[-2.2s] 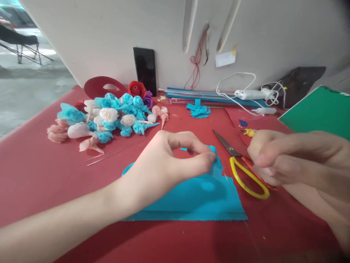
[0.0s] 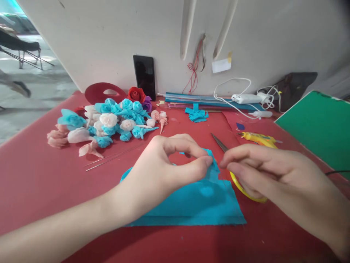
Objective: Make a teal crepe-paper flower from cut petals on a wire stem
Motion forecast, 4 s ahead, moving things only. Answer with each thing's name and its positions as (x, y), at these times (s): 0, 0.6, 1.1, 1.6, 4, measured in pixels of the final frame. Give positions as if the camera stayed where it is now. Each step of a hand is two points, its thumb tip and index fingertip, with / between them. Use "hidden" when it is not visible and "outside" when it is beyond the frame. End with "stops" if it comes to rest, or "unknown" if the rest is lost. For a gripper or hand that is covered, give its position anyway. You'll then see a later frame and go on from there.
left hand: (209, 161)/(210, 177) (210, 170)/(215, 180) (209, 167)/(213, 176) (208, 164)/(213, 173) (214, 162)/(214, 178)
right hand: (229, 164)/(222, 172) (218, 177)/(220, 181) (215, 173)/(217, 179) (215, 175)/(213, 169) (278, 147)/(289, 180)

